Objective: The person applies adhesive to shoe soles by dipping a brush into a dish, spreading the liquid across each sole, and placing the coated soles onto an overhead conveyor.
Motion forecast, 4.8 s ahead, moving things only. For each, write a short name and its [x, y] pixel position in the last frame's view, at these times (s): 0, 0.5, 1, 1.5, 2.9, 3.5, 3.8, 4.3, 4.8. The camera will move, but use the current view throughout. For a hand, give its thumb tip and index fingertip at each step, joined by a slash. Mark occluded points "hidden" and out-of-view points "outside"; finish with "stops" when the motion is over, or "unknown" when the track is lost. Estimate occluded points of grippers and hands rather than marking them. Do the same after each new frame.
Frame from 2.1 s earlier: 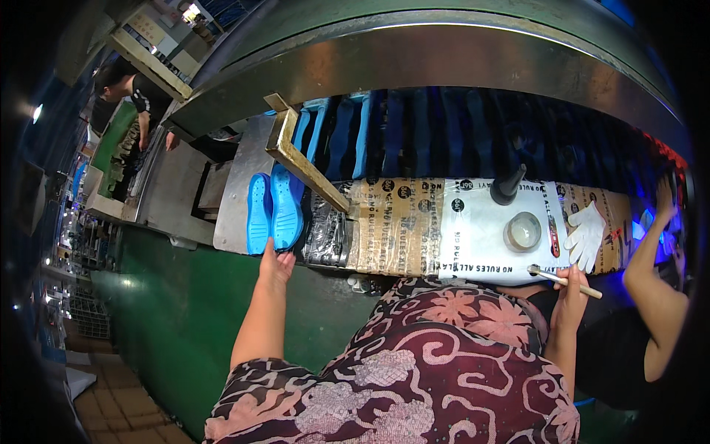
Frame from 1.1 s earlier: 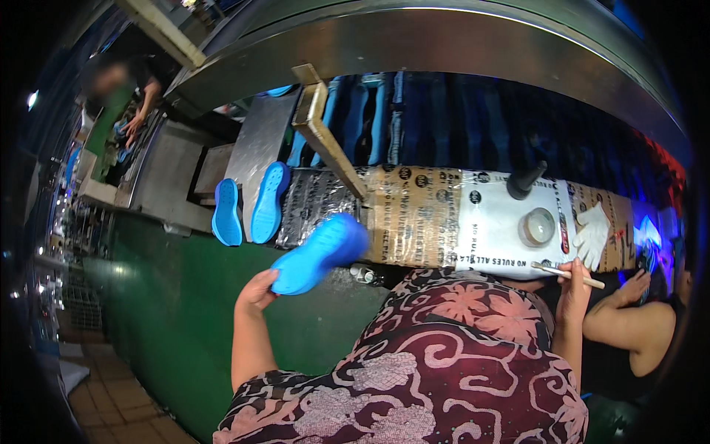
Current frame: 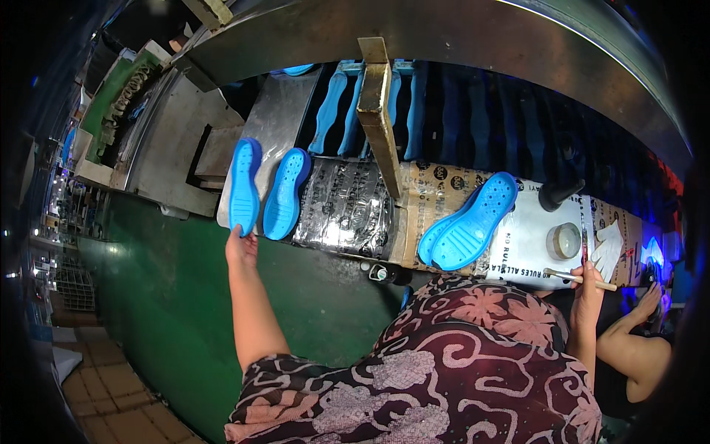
wooden-handled brush: [580, 280] [582, 287] [584, 290] hidden [588, 296] [597, 294] [603, 291] [588, 297] [591, 298]
blue shoe sole: [477, 222] [477, 222] [477, 222] [477, 222] [483, 225] [511, 221] [533, 181] [550, 178] [541, 180]
blue shoe sole: [244, 186] [299, 218] [456, 201] [507, 222] [555, 243] stops
blue shoe sole: [286, 194] [314, 200] [425, 195] [449, 192] hidden hidden hidden hidden hidden
left hand: [236, 225]/[242, 226] [262, 248]/[266, 243] [367, 235]/[371, 233] [406, 253]/[409, 252] [466, 247]/[451, 229] [495, 234]/[494, 234] [533, 249]/[525, 219] [544, 256]/[541, 231] unknown

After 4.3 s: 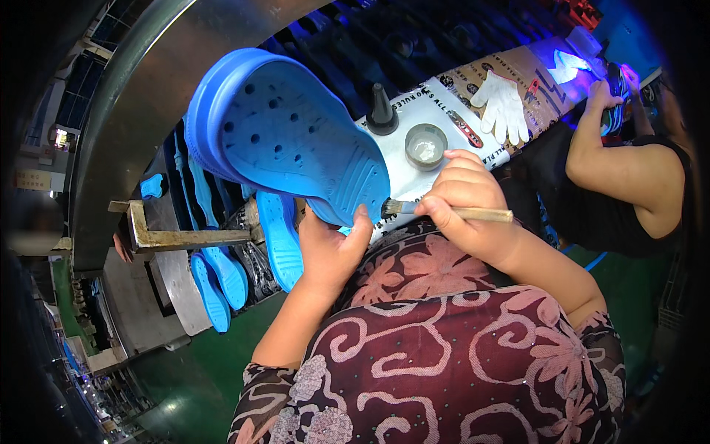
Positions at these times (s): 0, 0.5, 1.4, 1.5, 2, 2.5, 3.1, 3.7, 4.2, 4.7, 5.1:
wooden-handled brush: [447, 211] [454, 207] [454, 218] [449, 222] [444, 216] [456, 211] [491, 190] [516, 185] [508, 179] [485, 180] [474, 153]
blue shoe sole: [294, 142] [288, 152] [277, 170] [272, 178] [269, 192] [279, 149] [260, 159] outside hidden hidden hidden
blue shoe sole: [280, 239] [280, 239] [280, 239] [280, 239] [280, 239] [280, 239] [280, 239] [280, 239] [280, 239] [280, 239] [294, 210]
right hand: [426, 207]/[431, 209] [430, 201]/[435, 207] [430, 215]/[439, 219] [426, 217]/[435, 220] [427, 207]/[430, 216] [436, 201]/[438, 210] [476, 171]/[469, 189] [515, 166]/[498, 181] [503, 161]/[488, 176] [478, 163]/[466, 178] [460, 142]/[459, 152]

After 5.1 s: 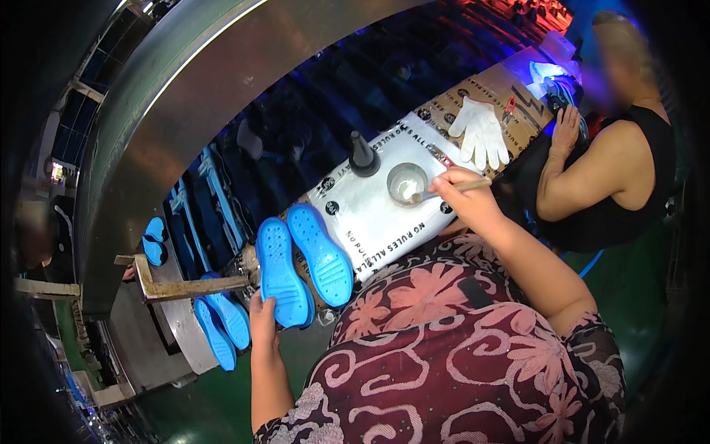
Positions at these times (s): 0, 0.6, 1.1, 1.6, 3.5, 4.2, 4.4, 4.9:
wooden-handled brush: [451, 190] [431, 179] [453, 179] [424, 251] [434, 254] [460, 234] [481, 221] [498, 211]
blue shoe sole: [283, 272] [287, 268] [274, 242] [290, 215] [319, 234] [264, 209] [302, 187] hidden
left hand: [271, 297]/[269, 291] [288, 296]/[296, 291] [312, 272]/[297, 256] [343, 262]/[330, 242] [360, 266]/[354, 247] [335, 253]/[324, 232] [317, 265]/[295, 210] outside
right hand: [436, 182]/[437, 190] [414, 178]/[421, 182] [448, 163]/[438, 178] [404, 250]/[407, 252] [404, 249]/[413, 251] [442, 218]/[442, 231] [467, 204]/[464, 221] [491, 194]/[483, 210]

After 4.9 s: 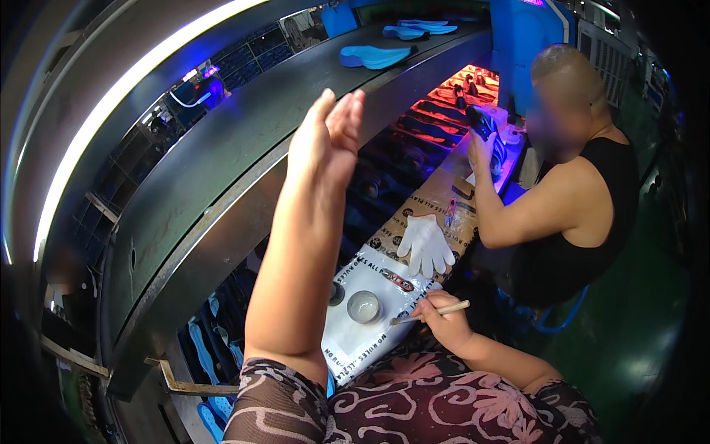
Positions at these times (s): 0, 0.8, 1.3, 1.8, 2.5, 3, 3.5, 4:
wooden-handled brush: [430, 313] [407, 321] [411, 321] [366, 356] [368, 354] [375, 358] [375, 356] [373, 351]
blue shoe sole: hidden [309, 364] [295, 354] [273, 332] [272, 328] [271, 332] [265, 347] [262, 331]
left hand: [330, 92]/[339, 99] [309, 389]/[302, 389] [293, 369]/[300, 363] [319, 366]/[302, 351] [319, 367]/[300, 349] [322, 366]/[305, 354] [321, 367]/[309, 357] [319, 362]/[298, 349]
right hand: [420, 303]/[419, 314] [396, 312]/[394, 325] [399, 311]/[397, 326] [348, 354]/[357, 359] [349, 353]/[358, 356] [354, 359]/[364, 359] [355, 358]/[366, 359] [357, 345]/[364, 352]

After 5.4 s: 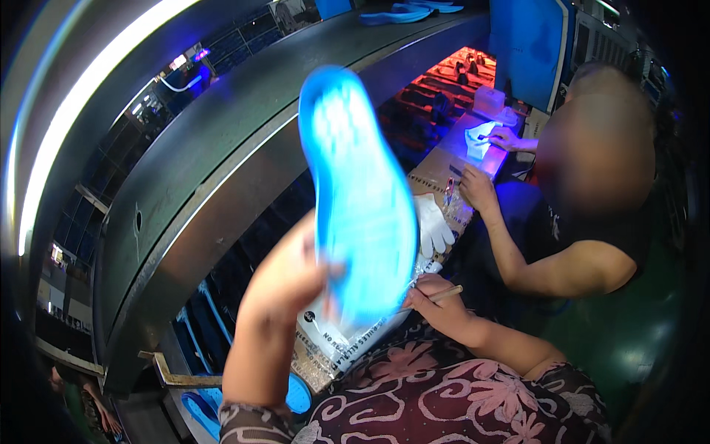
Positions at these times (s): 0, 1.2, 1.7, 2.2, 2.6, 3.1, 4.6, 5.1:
wooden-handled brush: [433, 297] [408, 309] [412, 310] [376, 285] [373, 282] [390, 270] [364, 334] [373, 334]
blue shoe sole: [297, 393] [275, 377] [281, 370] [308, 354] [304, 357] [260, 331] [268, 317] [298, 327]
left hand: [345, 259]/[351, 215] [266, 383]/[254, 378] [279, 384]/[284, 377] [308, 372]/[313, 368] [303, 375]/[311, 366] [299, 353]/[290, 343] [318, 351]/[311, 341] [319, 351]/[312, 342]
right hand: [408, 295]/[411, 304] [392, 302]/[393, 313] [398, 301]/[397, 315] [365, 285]/[371, 286] [361, 281]/[366, 282] [385, 253]/[379, 270] [344, 334]/[354, 336] [341, 335]/[351, 337]

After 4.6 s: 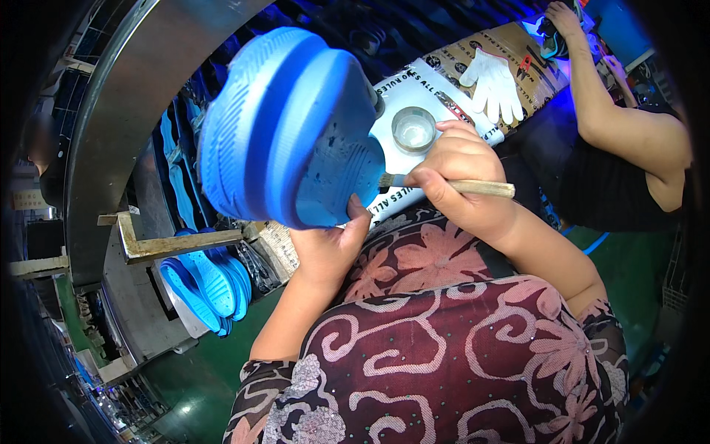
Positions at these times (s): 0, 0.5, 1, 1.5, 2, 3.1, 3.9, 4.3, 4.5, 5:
wooden-handled brush: [447, 184] [460, 188] [473, 177] [487, 166] [490, 155] [496, 154] [471, 155] [462, 158] [453, 161] [457, 156]
blue shoe sole: [291, 133] [338, 154] [404, 147] [278, 133] [323, 166] hidden hidden hidden hidden hidden
stack of blue shoe soles: [217, 280] [217, 280] [217, 280] [217, 280] [217, 280] [217, 280] [219, 269] [276, 291] [299, 230] [305, 210]
left hand: [355, 199]/[349, 181] [359, 198]/[353, 181] [359, 194]/[359, 180] [334, 194]/[319, 175] [329, 193]/[329, 192] [360, 154]/[357, 140] [236, 294]/[241, 293] [289, 332]/[288, 317] [320, 285]/[317, 266] [212, 330]/[231, 325]
right hand: [418, 175]/[425, 183] [412, 177]/[420, 184] [404, 179]/[418, 186] [470, 143]/[466, 163] [486, 127]/[468, 152] [492, 134]/[477, 151] [469, 132]/[462, 151] [457, 134]/[449, 157] [446, 138]/[441, 162] [452, 131]/[447, 154]

